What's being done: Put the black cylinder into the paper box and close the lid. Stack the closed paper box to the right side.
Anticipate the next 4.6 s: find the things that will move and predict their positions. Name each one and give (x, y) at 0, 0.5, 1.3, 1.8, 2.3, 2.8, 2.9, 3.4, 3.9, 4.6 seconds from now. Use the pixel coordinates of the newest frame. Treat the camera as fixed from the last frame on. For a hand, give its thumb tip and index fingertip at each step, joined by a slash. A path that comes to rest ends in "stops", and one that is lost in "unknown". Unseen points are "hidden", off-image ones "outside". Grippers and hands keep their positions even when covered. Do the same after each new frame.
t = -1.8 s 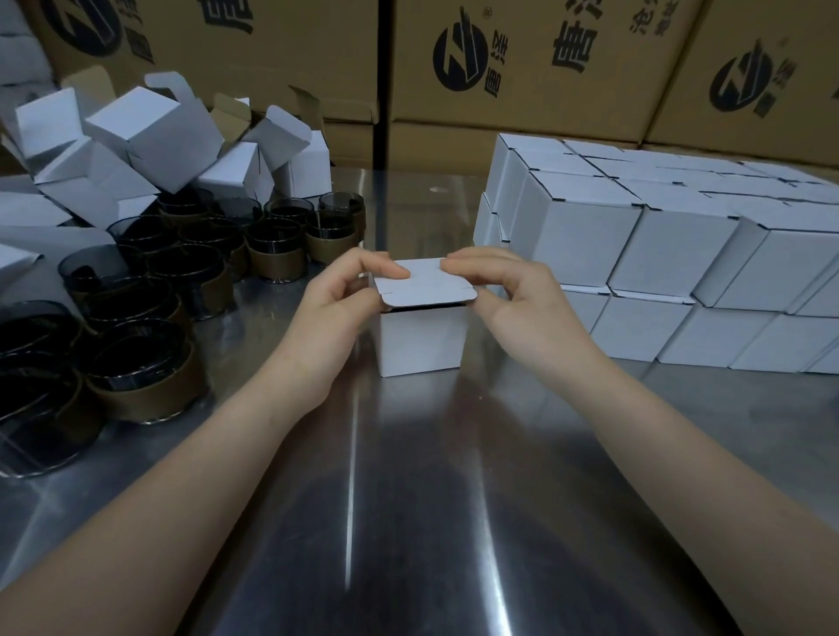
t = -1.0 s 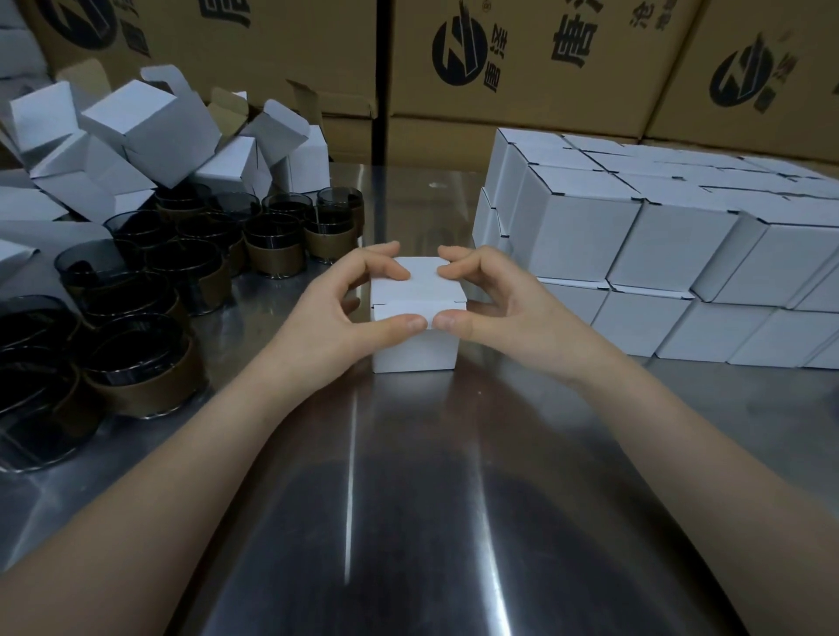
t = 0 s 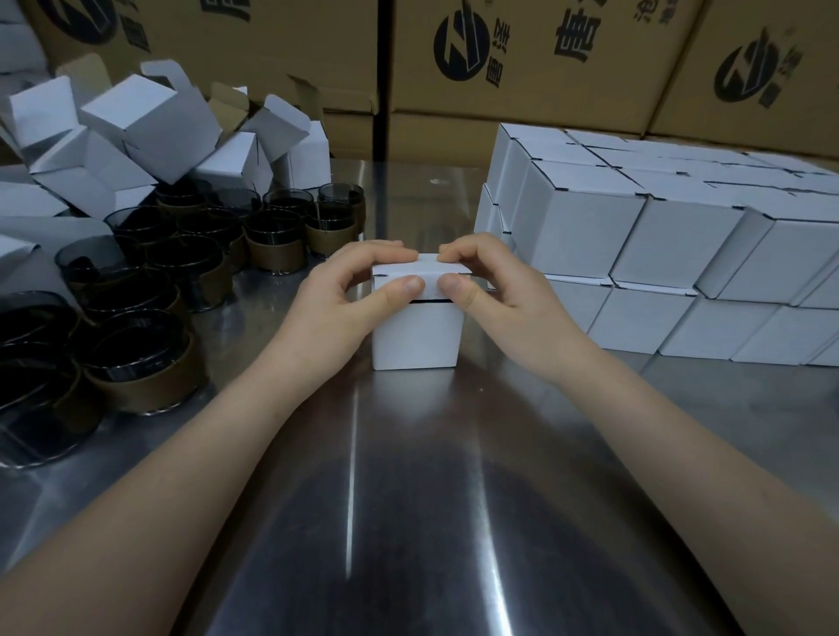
white paper box: (417, 313) (417, 314) (417, 315) (416, 313) (416, 313) (413, 311) (411, 310) (483, 35) (537, 81) (541, 93)
left hand: (413, 280)/(418, 253) (414, 284)/(419, 259) (405, 283)/(424, 270) (404, 294)/(427, 259) (403, 297)/(427, 255) (407, 287)/(393, 241) (406, 280)/(390, 239) (385, 294)/(409, 297) (445, 347)/(465, 351) (439, 348)/(464, 355)
right hand: (445, 274)/(441, 267) (442, 283)/(443, 274) (445, 281)/(444, 283) (443, 288)/(437, 274) (438, 289)/(424, 268) (388, 328)/(420, 277) (385, 328)/(409, 266) (477, 42)/outside (530, 77)/(537, 24) (544, 83)/(535, 48)

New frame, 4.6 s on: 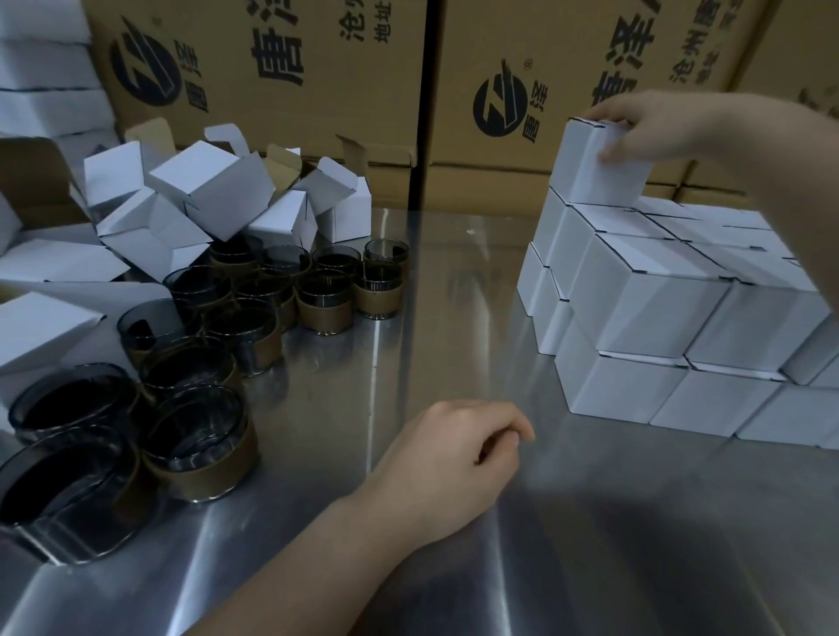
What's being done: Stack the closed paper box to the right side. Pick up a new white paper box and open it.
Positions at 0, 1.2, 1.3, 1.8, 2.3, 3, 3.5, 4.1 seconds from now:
white paper box: (212, 190) (212, 190) (212, 190) (245, 180) (232, 178) (286, 187) (443, 321) (458, 347)
left hand: (507, 434)/(531, 442) (419, 314)/(429, 310) (380, 256)/(386, 244) (256, 209)/(250, 143) (241, 213)/(236, 148) (274, 190)/(263, 184) (472, 321)/(451, 309) (454, 325)/(426, 296)
right hand: (601, 153)/(589, 118) (465, 365)/(445, 368) (468, 364)/(446, 372) (459, 362)/(439, 370) (456, 360)/(436, 367) (457, 363)/(436, 366) (512, 297)/(489, 294) (488, 297)/(484, 307)

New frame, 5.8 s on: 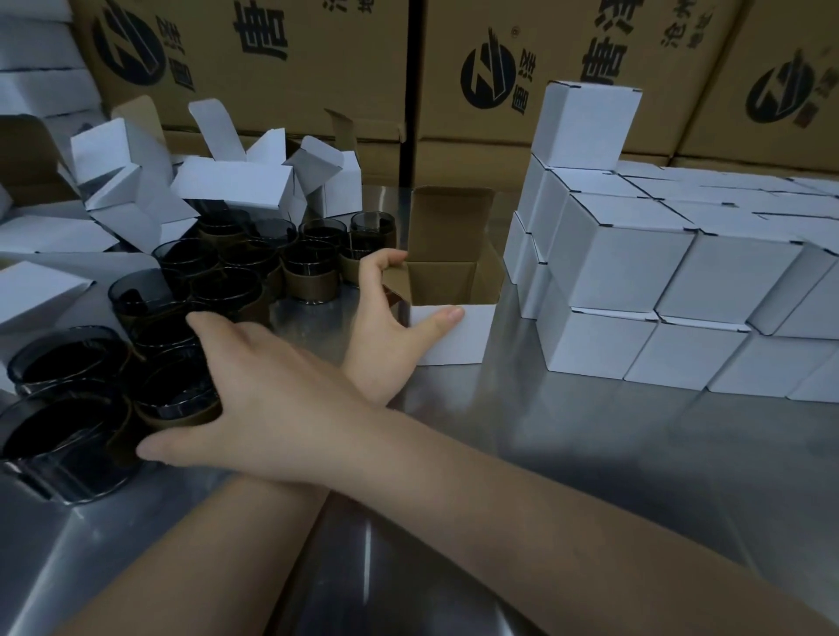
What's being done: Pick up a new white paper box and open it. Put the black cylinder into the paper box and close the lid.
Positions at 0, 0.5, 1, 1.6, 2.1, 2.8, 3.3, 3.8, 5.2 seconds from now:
white paper box: (448, 309) (449, 309) (449, 316) (456, 317) (464, 324) (478, 337) (484, 342) (482, 341) (462, 325)
black cylinder with brown band: (177, 391) (283, 306) (405, 207) (464, 238) (465, 269) (470, 303) (474, 311) (471, 312) hidden
left hand: (453, 310)/(404, 253) (453, 311)/(402, 252) (452, 307)/(407, 257) (457, 315)/(411, 254) (467, 320)/(426, 250) (489, 336)/(450, 261) (500, 347)/(461, 264) (495, 344)/(455, 265) (435, 290)/(455, 280)

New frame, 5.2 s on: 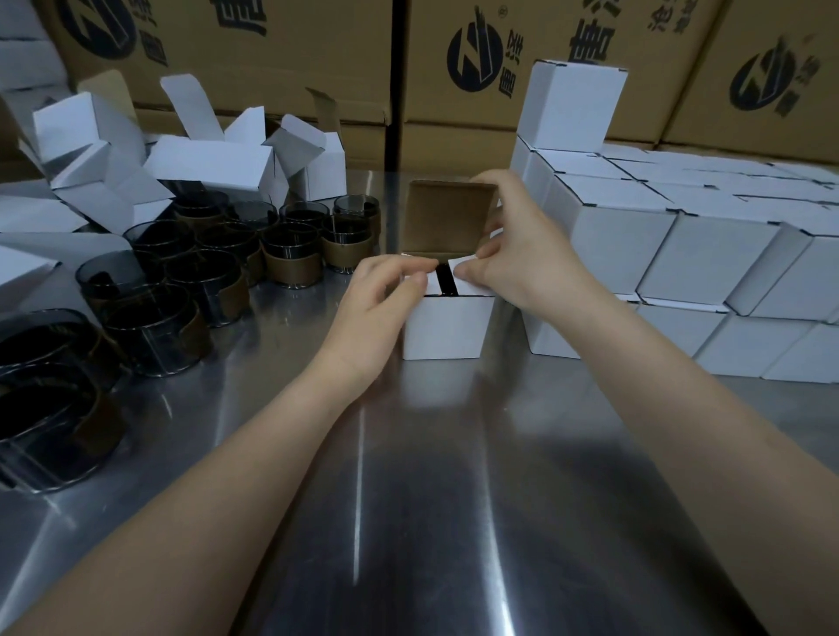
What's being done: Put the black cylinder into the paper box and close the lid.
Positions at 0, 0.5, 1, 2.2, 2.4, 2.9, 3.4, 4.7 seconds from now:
white paper box: (446, 308) (440, 306) (440, 305) (439, 309) (439, 309) (438, 308) (436, 307) (603, 47)
left hand: (418, 272)/(439, 262) (420, 283)/(423, 235) (412, 280)/(435, 264) (430, 290)/(440, 263) (431, 283)/(444, 267) (428, 285)/(441, 265) (428, 291)/(419, 234) (399, 281)/(422, 301)
right hand: (461, 261)/(465, 186) (474, 278)/(455, 250) (476, 298)/(454, 277) (463, 286)/(445, 261) (471, 273)/(445, 266) (461, 282)/(446, 273) (458, 290)/(450, 271) (575, 37)/outside

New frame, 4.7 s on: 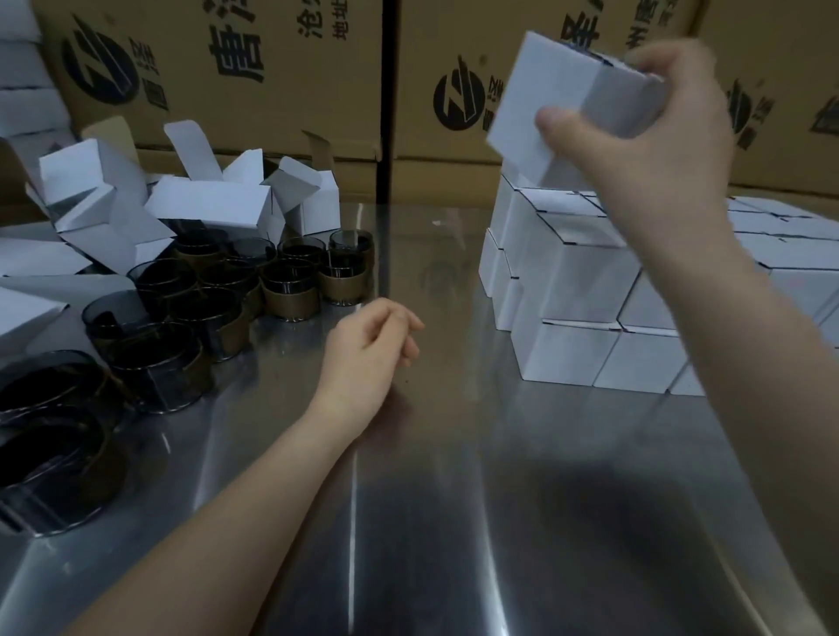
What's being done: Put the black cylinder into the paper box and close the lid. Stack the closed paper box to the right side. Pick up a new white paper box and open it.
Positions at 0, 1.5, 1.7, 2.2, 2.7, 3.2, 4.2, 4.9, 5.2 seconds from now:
white paper box: (573, 111) (579, 166) stops
white paper box: (214, 210) (214, 210) (214, 210) (214, 210) (216, 203) (236, 207) (289, 217) (323, 140) (392, 146)
left hand: (395, 315)/(417, 333) (390, 317)/(408, 327) (347, 292)/(365, 280) (276, 223)/(233, 184) (273, 223)/(206, 197) (262, 224)/(251, 218) (307, 237)/(287, 204) (342, 176)/(291, 116) (392, 193)/(347, 118)
right hand: (548, 105)/(623, 61) (464, 270)/(450, 254) (442, 346)/(425, 334) (437, 350)/(419, 349) (435, 354)/(416, 349) (433, 354)/(416, 349) (434, 354)/(417, 345) (438, 355)/(417, 345) (462, 319)/(446, 307)

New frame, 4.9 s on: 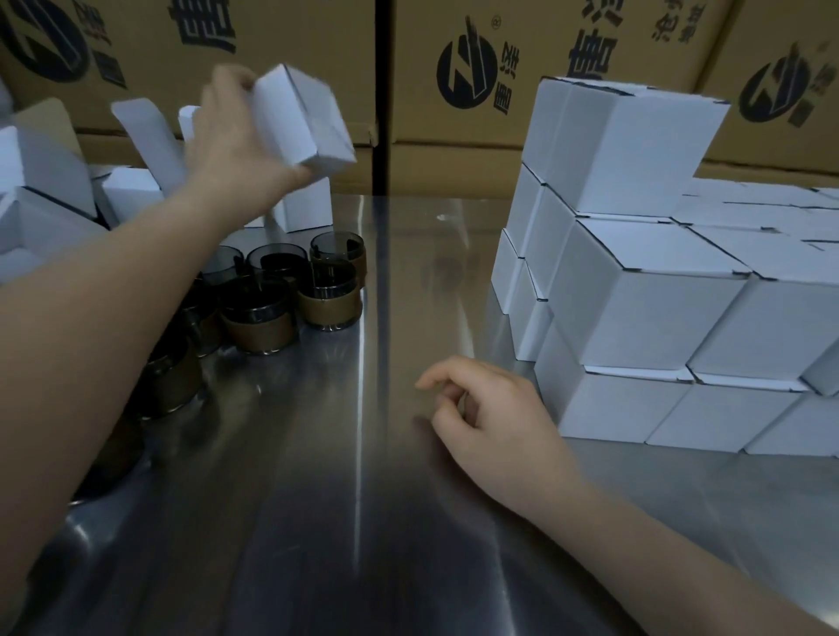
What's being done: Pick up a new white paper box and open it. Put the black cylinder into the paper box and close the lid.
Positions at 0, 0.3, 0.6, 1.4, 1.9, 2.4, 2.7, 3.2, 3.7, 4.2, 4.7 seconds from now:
white paper box: (295, 121) (383, 128) (483, 288) (432, 389) (432, 404) (418, 398) stops
black cylinder with brown band: (258, 316) (258, 316) (258, 316) (258, 316) (258, 316) (258, 316) (258, 316) (272, 323) (285, 331) (298, 338) (303, 331)
left hand: (322, 167)/(254, 90) (381, 192)/(318, 88) (439, 312)/(445, 249) (396, 321)/(396, 263) (414, 352)/(400, 282) (418, 340)/(386, 268) (416, 338)/(383, 269) (302, 309)/(268, 259) (305, 328)/(259, 288) (300, 367)/(280, 284) (323, 314)/(304, 264)
right hand: (444, 404)/(417, 391) (474, 356)/(454, 344) (527, 291)/(477, 283) (439, 387)/(464, 275) (429, 380)/(416, 301) (422, 375)/(454, 294) (422, 373)/(472, 312) (429, 381)/(470, 289) stops

